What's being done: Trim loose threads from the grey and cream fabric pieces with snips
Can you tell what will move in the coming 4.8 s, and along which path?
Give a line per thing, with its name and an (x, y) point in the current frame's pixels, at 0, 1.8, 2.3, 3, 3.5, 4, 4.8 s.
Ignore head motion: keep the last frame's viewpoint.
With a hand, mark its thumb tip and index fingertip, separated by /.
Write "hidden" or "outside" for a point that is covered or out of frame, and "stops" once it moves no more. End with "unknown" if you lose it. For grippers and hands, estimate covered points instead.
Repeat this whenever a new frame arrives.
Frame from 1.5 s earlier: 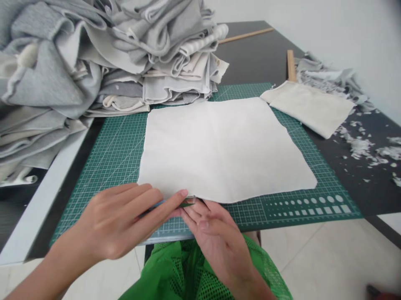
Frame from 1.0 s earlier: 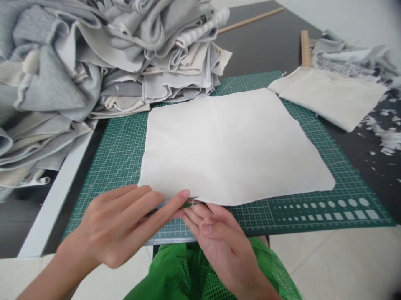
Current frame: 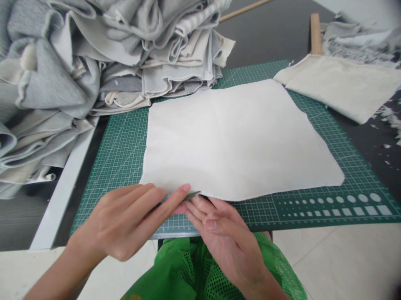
blue-handled thread snips: (180, 197) outside outside (327, 110) (196, 155) (190, 153) (188, 154)
right hand: (207, 225)/(211, 194) (220, 235)/(223, 217) unknown

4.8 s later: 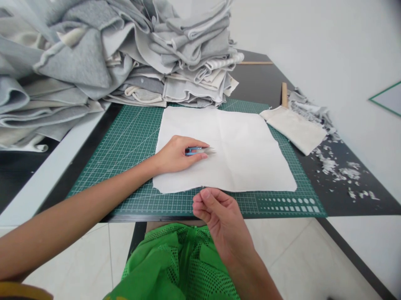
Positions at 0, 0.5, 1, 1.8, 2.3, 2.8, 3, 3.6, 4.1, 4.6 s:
right hand: (203, 188)/(201, 193) (277, 214)/(276, 213) (377, 177)/(380, 170) (288, 175)/(292, 160) (206, 198)/(203, 194) (206, 197)/(198, 196) (206, 197)/(197, 197) (209, 196)/(210, 203) (210, 200)/(212, 207) (209, 201)/(209, 207)

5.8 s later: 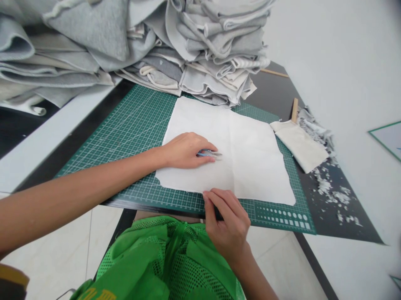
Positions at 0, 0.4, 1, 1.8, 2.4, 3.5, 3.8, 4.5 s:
loose white thread: (206, 193) (206, 192) (210, 194) (207, 210) (221, 221) (340, 192) hidden hidden
right hand: (209, 199)/(202, 196) (209, 194)/(207, 199) (213, 198)/(212, 204) (211, 228)/(210, 238) (227, 228)/(225, 233) (350, 191)/(339, 186) (356, 189)/(353, 190) (268, 208)/(269, 202)

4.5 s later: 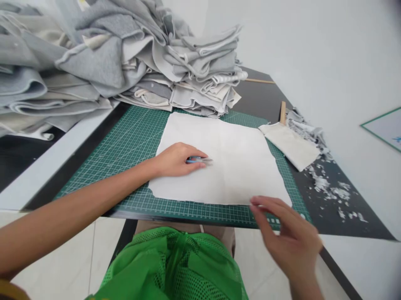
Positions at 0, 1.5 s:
right hand: (257, 208)/(255, 201) (201, 207)/(197, 209)

